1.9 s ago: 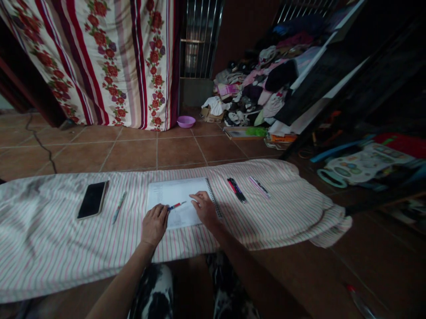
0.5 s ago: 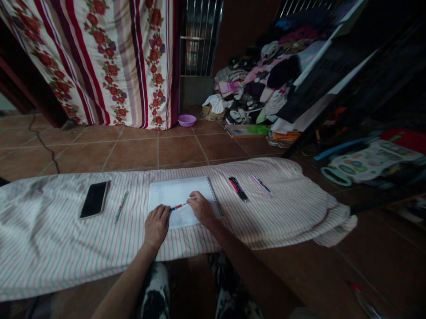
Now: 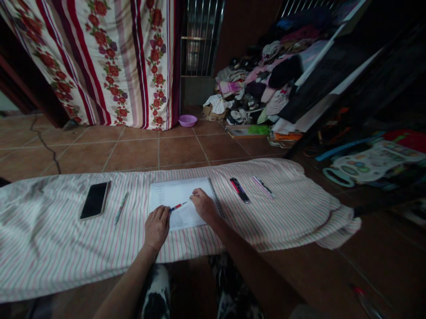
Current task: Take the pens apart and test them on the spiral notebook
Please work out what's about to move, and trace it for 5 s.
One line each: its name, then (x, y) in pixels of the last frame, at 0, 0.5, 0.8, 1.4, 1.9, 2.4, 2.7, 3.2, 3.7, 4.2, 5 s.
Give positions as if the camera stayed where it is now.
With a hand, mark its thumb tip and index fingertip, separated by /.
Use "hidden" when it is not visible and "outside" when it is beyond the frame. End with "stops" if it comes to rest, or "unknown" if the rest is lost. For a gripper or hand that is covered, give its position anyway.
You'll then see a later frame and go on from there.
red and blue pen barrel: (175, 207) (174, 207) (175, 208) (174, 208) (174, 207) (175, 207) (174, 207) (175, 208) (175, 208) (175, 208) (165, 211)
left hand: (169, 215)/(170, 208) (169, 215)/(170, 208) (170, 215)/(171, 208) (169, 215)/(170, 209) (169, 215)/(170, 209) (170, 215)/(170, 208) (169, 215)/(170, 209) (170, 215)/(170, 209) (171, 216)/(171, 209) (171, 215)/(171, 209) (161, 219)/(162, 213)
right hand: (193, 199)/(190, 201) (190, 198)/(187, 200) (193, 198)/(189, 197) (193, 210)/(190, 209) (192, 203)/(190, 205) (203, 195)/(201, 197) (204, 195)/(201, 196) (196, 205)/(194, 202) (183, 204)/(182, 207) (185, 201)/(184, 204) (198, 199)/(196, 202)

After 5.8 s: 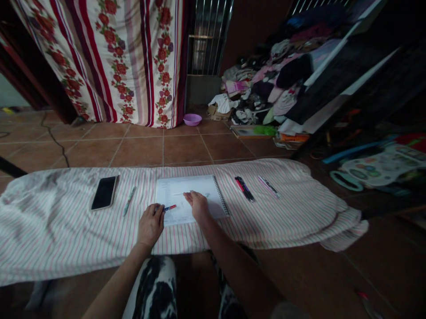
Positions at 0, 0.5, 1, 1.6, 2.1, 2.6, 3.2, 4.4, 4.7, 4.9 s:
red and blue pen barrel: (168, 208) (168, 208) (169, 209) (170, 209) (170, 208) (169, 207) (155, 215) (138, 293) outside (138, 292)
left hand: (163, 213)/(165, 206) (163, 213)/(164, 207) (164, 214)/(165, 207) (165, 214)/(167, 208) (164, 214)/(166, 208) (164, 214)/(165, 208) (154, 217)/(159, 210) (137, 272)/(152, 269) (132, 287)/(144, 287) (140, 271)/(149, 266)
right hand: (191, 190)/(191, 193) (191, 191)/(191, 194) (181, 207)/(178, 202) (183, 208)/(180, 203) (184, 208)/(179, 203) (183, 213)/(179, 208) stops

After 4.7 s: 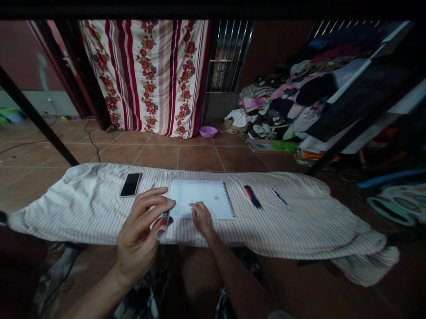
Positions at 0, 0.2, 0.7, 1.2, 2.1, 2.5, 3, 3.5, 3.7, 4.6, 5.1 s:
red and blue pen barrel: (163, 226) (168, 217) (170, 207) (176, 209) stops
left hand: (164, 216)/(174, 206) (168, 212)/(176, 202) (168, 212)/(169, 208) (173, 213)/(173, 208) stops

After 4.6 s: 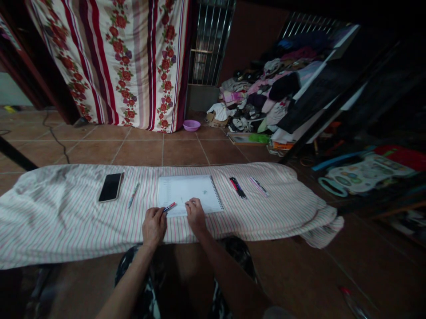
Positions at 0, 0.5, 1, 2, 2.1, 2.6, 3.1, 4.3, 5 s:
right hand: (188, 205)/(184, 204) (187, 204)/(185, 204) (188, 205)/(187, 202) (193, 197)/(190, 196) (193, 195)/(191, 195) (191, 195)/(187, 195) (186, 196)/(184, 197) (181, 195)/(180, 198) (177, 197)/(177, 198)

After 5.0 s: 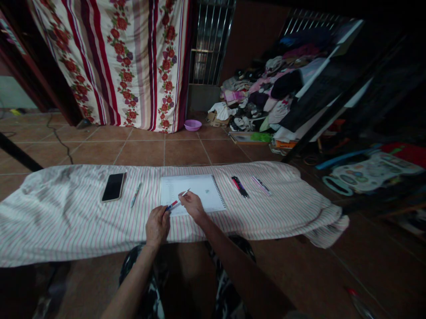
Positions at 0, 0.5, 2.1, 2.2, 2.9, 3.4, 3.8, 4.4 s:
red and blue pen barrel: (172, 206) (170, 205) (180, 205) (180, 206) (184, 206) (184, 205) stops
left hand: (167, 212)/(169, 207) (166, 212)/(168, 207) (179, 211)/(180, 206) (180, 211)/(180, 206) (181, 212)/(181, 207) (182, 211)/(183, 207) stops
right hand: (179, 196)/(179, 197) (176, 200)/(175, 198) (196, 198)/(194, 195) unknown

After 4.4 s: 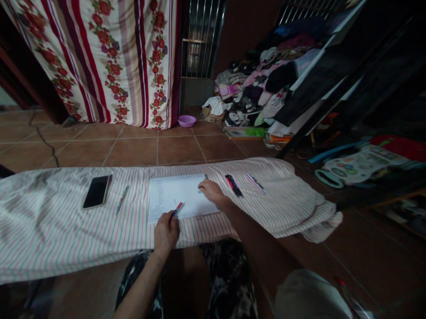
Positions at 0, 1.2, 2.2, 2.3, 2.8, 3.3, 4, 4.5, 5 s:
red and blue pen barrel: (176, 210) (176, 210) (173, 217) (171, 221) (168, 256) (168, 272) (172, 266) stops
small clear pen tip: hidden (200, 184) (200, 205) (201, 208) (200, 232) (196, 252) (190, 249) (187, 250) (186, 253)
left hand: (173, 218)/(175, 212) (173, 217)/(175, 212) (169, 225)/(173, 218) (167, 229)/(172, 221) (166, 269)/(169, 251) (165, 290)/(169, 264) (169, 279)/(175, 259) (168, 275)/(174, 256) (168, 274)/(174, 255)
right hand: (202, 188)/(198, 190) (201, 187)/(198, 187) (200, 210)/(200, 207) (201, 213)/(201, 209) (202, 240)/(201, 231) (200, 262)/(198, 247) (194, 251)/(192, 241) stops

